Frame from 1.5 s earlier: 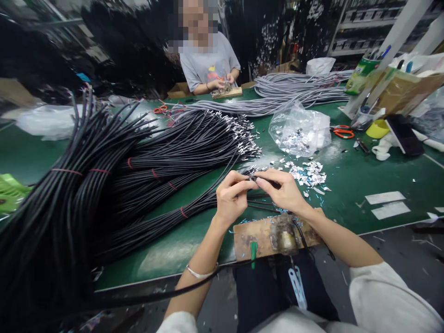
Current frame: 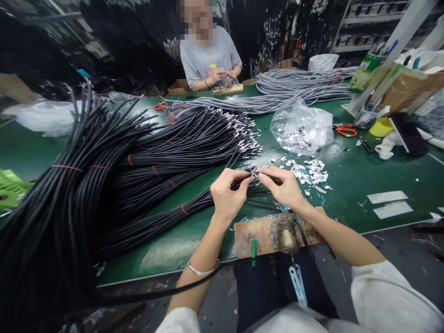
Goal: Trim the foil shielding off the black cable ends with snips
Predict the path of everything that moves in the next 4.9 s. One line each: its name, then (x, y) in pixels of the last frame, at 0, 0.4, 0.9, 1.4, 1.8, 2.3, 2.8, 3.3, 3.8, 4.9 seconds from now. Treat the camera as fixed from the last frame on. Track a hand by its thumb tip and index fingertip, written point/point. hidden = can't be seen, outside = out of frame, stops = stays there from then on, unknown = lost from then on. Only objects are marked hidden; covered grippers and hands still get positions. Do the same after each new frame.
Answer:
black thread snips: (272, 179) (272, 178) (276, 173) (268, 174) (272, 169) (277, 168) (302, 151) (277, 171) (280, 167) (279, 174)
single black cable: (246, 175) (248, 175) (250, 178) (252, 181) (252, 177) (253, 181) (255, 182) (252, 179) (255, 183) (250, 181)
left hand: (251, 177)/(250, 177) (250, 176)/(252, 175) (258, 179)/(257, 181) (258, 178)/(259, 187) (257, 177)/(258, 182) (258, 179)/(259, 182) (258, 178)/(258, 193) (260, 180)/(260, 184) (261, 183)/(256, 187) (257, 178)/(256, 187)
right hand: (259, 176)/(253, 173) (260, 175)/(254, 172) (259, 176)/(262, 174) (262, 176)/(263, 178) (258, 171)/(261, 179) (260, 172)/(267, 176) (287, 155)/(286, 160) (261, 172)/(267, 187) (262, 168)/(271, 183) (276, 170)/(271, 173)

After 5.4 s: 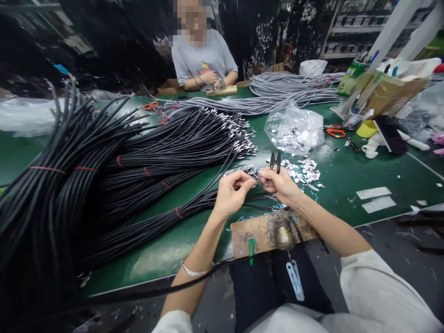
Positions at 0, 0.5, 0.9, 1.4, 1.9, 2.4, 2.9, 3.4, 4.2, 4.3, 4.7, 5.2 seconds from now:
black thread snips: (275, 164) (270, 185) (305, 146) (268, 196) (322, 145) (273, 172) (275, 170) (280, 172) (275, 171) (271, 176) (269, 180) (270, 181)
left hand: (257, 180)/(253, 186) (254, 178)/(252, 190) (252, 176)/(252, 185) (253, 184)/(246, 199) (252, 178)/(252, 191) (255, 181)/(252, 185) (256, 181)/(256, 188) (255, 179)/(255, 191) (253, 178)/(249, 184) (248, 176)/(245, 182) stops
right hand: (261, 167)/(270, 178) (257, 187)/(256, 192) (280, 151)/(283, 161) (255, 198)/(259, 206) (287, 150)/(293, 164) (259, 175)/(263, 182) (258, 175)/(261, 182) (270, 170)/(270, 172) (266, 171)/(265, 165) (259, 179)/(256, 168) (258, 179)/(252, 174) (258, 179)/(254, 174)

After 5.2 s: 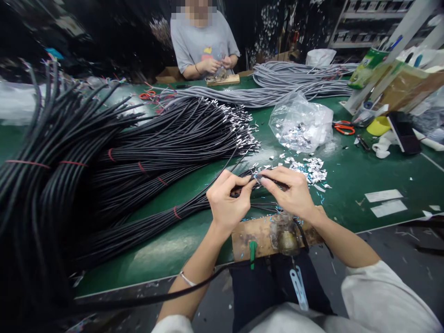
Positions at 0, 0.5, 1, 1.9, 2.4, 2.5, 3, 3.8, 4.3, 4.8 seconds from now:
black thread snips: (275, 182) (276, 182) (275, 182) (283, 174) (278, 174) (282, 167) (283, 178) (280, 181) (278, 174) (283, 181)
single black cable: (247, 182) (247, 183) (248, 183) (250, 181) (258, 184) (255, 182) (250, 180) (254, 181) stops
left hand: (252, 181)/(250, 185) (252, 180)/(250, 184) (253, 181)/(251, 185) (255, 180)/(257, 186) (259, 185)/(257, 188) (257, 181)/(256, 186) (255, 178)/(256, 188) (259, 182)/(255, 186) stops
right hand: (262, 180)/(257, 174) (263, 181)/(257, 175) (263, 180)/(258, 174) (266, 178)/(266, 169) (261, 181)/(266, 183) (269, 170)/(273, 175) (265, 176)/(262, 175) (267, 180)/(262, 176) (264, 178)/(263, 183) (268, 179)/(262, 175)

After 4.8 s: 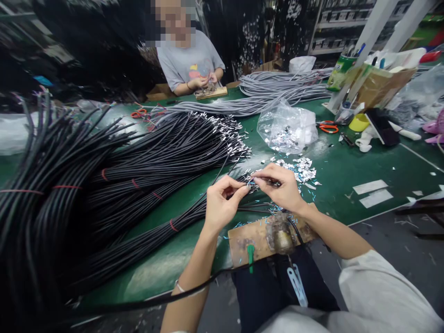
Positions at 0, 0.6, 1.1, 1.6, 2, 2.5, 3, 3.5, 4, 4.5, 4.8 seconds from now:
black thread snips: (271, 182) (271, 182) (269, 182) (268, 182) (269, 173) (266, 183) stops
left hand: (249, 187)/(246, 191) (246, 184)/(247, 190) (245, 183)/(247, 190) (249, 185)/(250, 191) (252, 190)/(251, 187) (244, 183)/(249, 190) (249, 186)/(254, 176) (240, 183)/(240, 177) (241, 185)/(243, 180) (242, 184)/(241, 180) (241, 183)/(243, 183)
right hand: (256, 181)/(251, 179) (255, 182)/(251, 180) (254, 182)/(249, 181) (254, 182)/(253, 180) (251, 178)/(257, 185) (254, 186)/(253, 182) (255, 183)/(255, 183) (253, 180)/(246, 174) (252, 182)/(245, 180) stops

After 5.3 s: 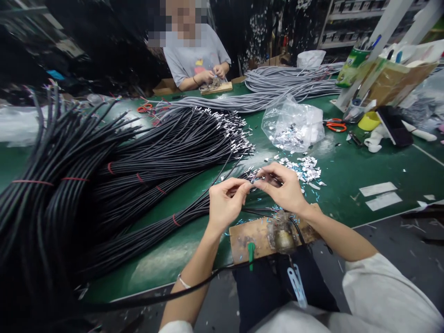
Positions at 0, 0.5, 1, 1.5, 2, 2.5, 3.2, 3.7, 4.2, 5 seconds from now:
black thread snips: (272, 178) (275, 168) (274, 173) (269, 171) (267, 174) (270, 178) (275, 169) (274, 169) (275, 177) (271, 181)
left hand: (251, 182)/(252, 188) (253, 185)/(251, 185) (253, 185)/(252, 186) (253, 182)/(255, 190) (253, 181)/(253, 194) (252, 181)/(251, 196) (245, 175)/(240, 192) (251, 180)/(248, 194) (251, 182)/(251, 186) (251, 181)/(249, 185)
right hand: (254, 181)/(256, 177) (256, 176)/(259, 177) (255, 178)/(257, 179) (253, 181)/(257, 183) (260, 174)/(263, 179) (254, 180)/(259, 183) (263, 167)/(262, 170) (263, 166)/(268, 171) (257, 178)/(254, 179) (259, 181)/(254, 179)

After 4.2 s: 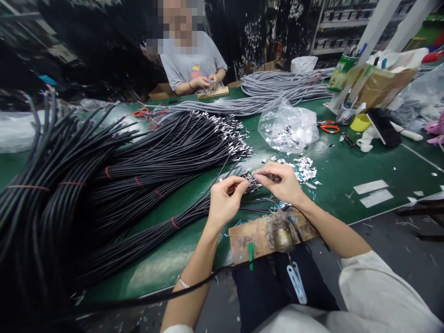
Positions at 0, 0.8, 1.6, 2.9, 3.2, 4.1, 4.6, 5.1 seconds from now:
black thread snips: (272, 177) (268, 181) (267, 180) (267, 184) (267, 177) (289, 162) (265, 179) (273, 183)
left hand: (249, 182)/(249, 186) (249, 181)/(247, 185) (252, 183)/(249, 188) (251, 183)/(249, 188) (250, 182)/(248, 185) (248, 182)/(248, 187) (247, 180)/(247, 172) (248, 183)/(251, 179)
right hand: (254, 178)/(252, 179) (257, 181)/(252, 180) (259, 182)/(252, 179) (259, 186)/(253, 184) (255, 185)/(252, 175) (271, 162)/(266, 168) (260, 182)/(254, 183) (261, 179)/(253, 176)

